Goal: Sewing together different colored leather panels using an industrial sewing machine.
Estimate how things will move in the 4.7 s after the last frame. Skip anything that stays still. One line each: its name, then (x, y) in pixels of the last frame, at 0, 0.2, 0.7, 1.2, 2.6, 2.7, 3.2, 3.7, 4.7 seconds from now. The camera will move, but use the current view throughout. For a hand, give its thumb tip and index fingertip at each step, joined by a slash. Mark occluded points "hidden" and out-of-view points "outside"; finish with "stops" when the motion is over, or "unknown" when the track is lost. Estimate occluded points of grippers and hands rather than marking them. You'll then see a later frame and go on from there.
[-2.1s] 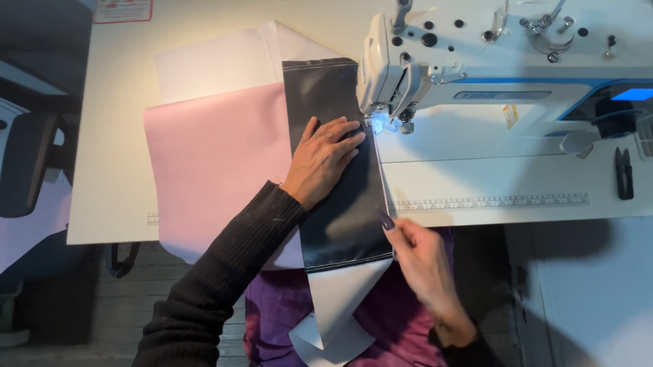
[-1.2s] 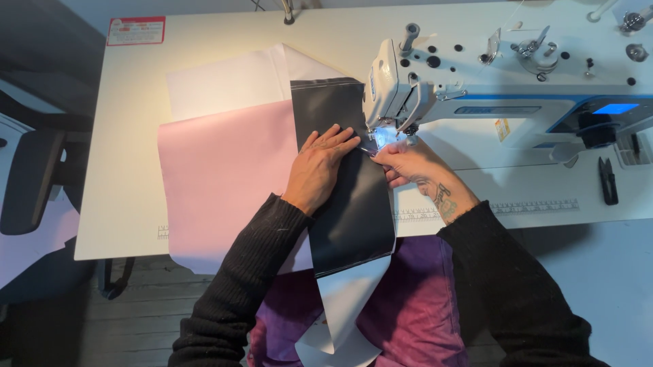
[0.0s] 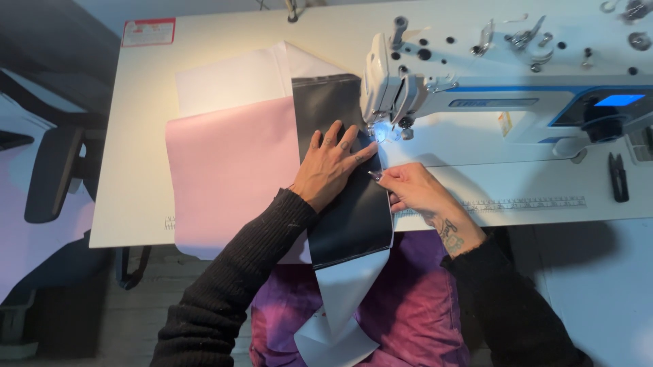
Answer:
left hand: (355, 157)/(373, 142) (356, 158)/(374, 144) (361, 161)/(371, 143) (349, 152)/(373, 142) (330, 149)/(346, 128) (307, 146)/(321, 122) (268, 157)/(277, 130) (281, 158)/(293, 124) (354, 153)/(364, 132)
right hand: (380, 177)/(374, 187) (381, 178)/(375, 187) (379, 178)/(375, 186) (379, 175)/(376, 182) (373, 155)/(376, 169) (368, 148)/(378, 160) (368, 148)/(375, 156) (369, 152)/(376, 155) (373, 156)/(376, 158)

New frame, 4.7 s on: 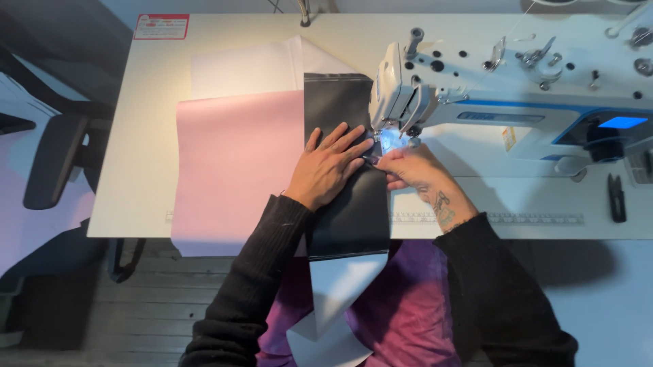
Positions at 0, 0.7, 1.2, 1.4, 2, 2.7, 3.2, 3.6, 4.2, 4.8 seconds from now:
left hand: (361, 161)/(372, 140) (367, 167)/(378, 150) (376, 178)/(379, 148) (378, 184)/(382, 145) (375, 182)/(382, 146) (368, 182)/(379, 158) (342, 157)/(353, 138) (357, 177)/(358, 139) (359, 179)/(359, 137) (362, 154)/(364, 129)
right hand: (378, 164)/(381, 167) (377, 167)/(384, 167) (381, 178)/(382, 185) (387, 183)/(384, 191) (384, 181)/(381, 189) (382, 176)/(381, 185) (375, 149)/(385, 156) (379, 150)/(382, 156) (374, 159)/(381, 162) (380, 159)/(381, 163)

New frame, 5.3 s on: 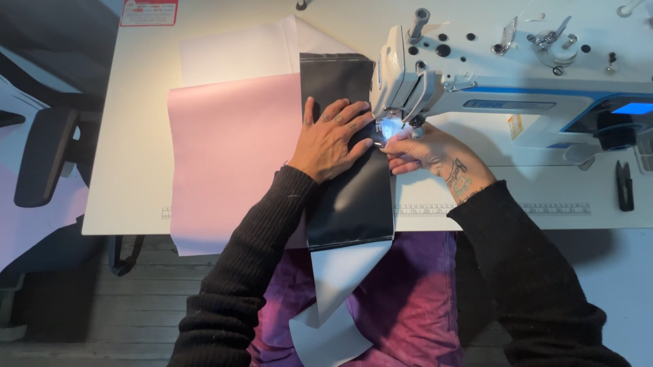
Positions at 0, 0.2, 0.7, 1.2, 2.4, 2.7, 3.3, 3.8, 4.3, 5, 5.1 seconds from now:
pink, black and white leather panel assembly: (302, 151) (304, 151) (305, 152) (304, 155) (313, 161) (310, 162) (310, 164) (305, 161) stops
left hand: (367, 142)/(371, 115) (365, 146)/(373, 116) (367, 150)/(375, 115) (357, 190)/(366, 165) (330, 243)/(310, 221) (332, 243)/(312, 233) (274, 183)/(264, 153) (269, 177)/(261, 149) (268, 175)/(255, 145) stops
right hand: (388, 147)/(390, 149) (386, 145)/(392, 148) (391, 169)/(392, 173) (382, 181)/(383, 187) (382, 223)/(381, 230) (388, 222)/(385, 234) (386, 238)/(380, 242) (383, 239)/(375, 247) (383, 246)/(380, 243) stops

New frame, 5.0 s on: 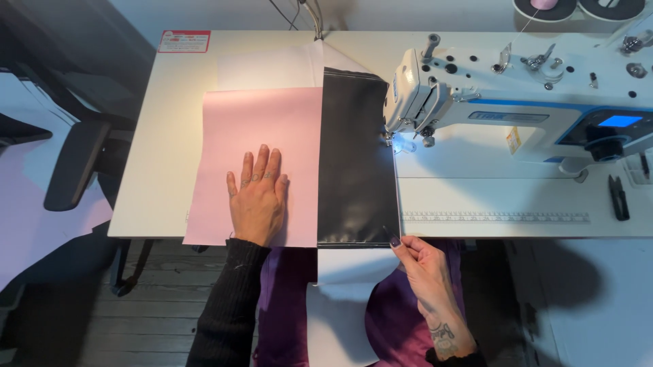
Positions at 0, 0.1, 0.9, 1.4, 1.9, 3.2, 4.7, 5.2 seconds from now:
left hand: (285, 177)/(274, 152) (285, 178)/(274, 150) (285, 177)/(272, 151) (287, 177)/(275, 152) (285, 177)/(273, 151) (286, 177)/(276, 153) (289, 177)/(276, 152) (307, 181)/(299, 149)

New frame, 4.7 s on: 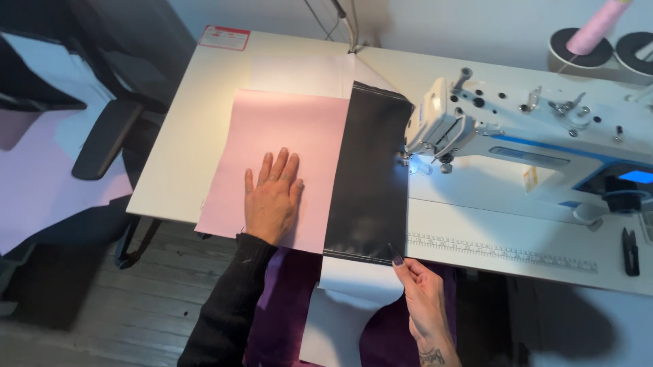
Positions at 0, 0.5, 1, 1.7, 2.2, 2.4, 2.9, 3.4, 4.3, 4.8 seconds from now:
pink, black and white leather panel assembly: (338, 171) (333, 174) (333, 172) (337, 172) (330, 179) (330, 181) (324, 185) (332, 184) (326, 182) (328, 179)
left hand: (302, 182)/(294, 156) (319, 189)/(317, 156) (281, 234)/(281, 202) (353, 85)/(344, 92) (357, 136)/(353, 133) (352, 125)/(349, 122) (386, 198)/(399, 189) (397, 192)/(401, 161) (398, 186)/(396, 156) (393, 168)/(397, 160)
right hand: (396, 265)/(388, 265) (397, 266)/(389, 265) (396, 264)/(390, 264) (389, 272)/(384, 272) (392, 275)/(387, 274) (390, 278)/(385, 277) (390, 270)/(382, 273) (401, 271)/(394, 268) (387, 265)/(383, 262) (395, 206)/(390, 214)

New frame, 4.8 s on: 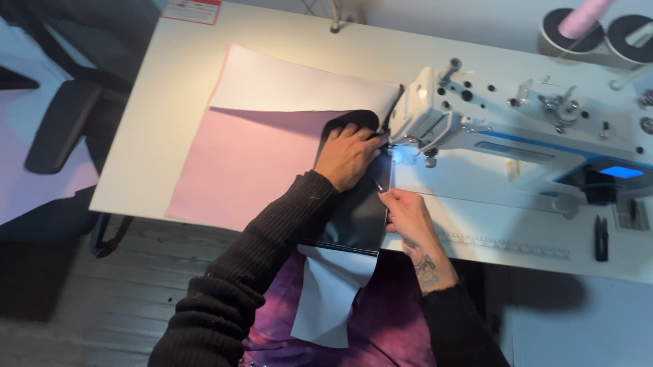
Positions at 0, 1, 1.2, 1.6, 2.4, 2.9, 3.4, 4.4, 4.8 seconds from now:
pink, black and white leather panel assembly: (309, 165) (311, 156) (311, 155) (310, 157) (310, 151) (310, 170) (306, 170) (309, 163) (313, 162)
left hand: (378, 153)/(382, 144) (395, 157)/(379, 138) (395, 159)/(382, 134) (393, 159)/(383, 133) (387, 159)/(385, 125) (378, 140)/(374, 137) (375, 142)/(391, 118) (379, 128)/(395, 99) (393, 107)/(397, 105)
right hand: (379, 193)/(374, 201) (380, 195)/(377, 202) (380, 194)/(374, 201) (380, 195)/(373, 200) (381, 194)/(376, 197) (383, 185)/(375, 192) (376, 182)/(375, 188) (381, 198)/(376, 205) (383, 200)/(376, 206)

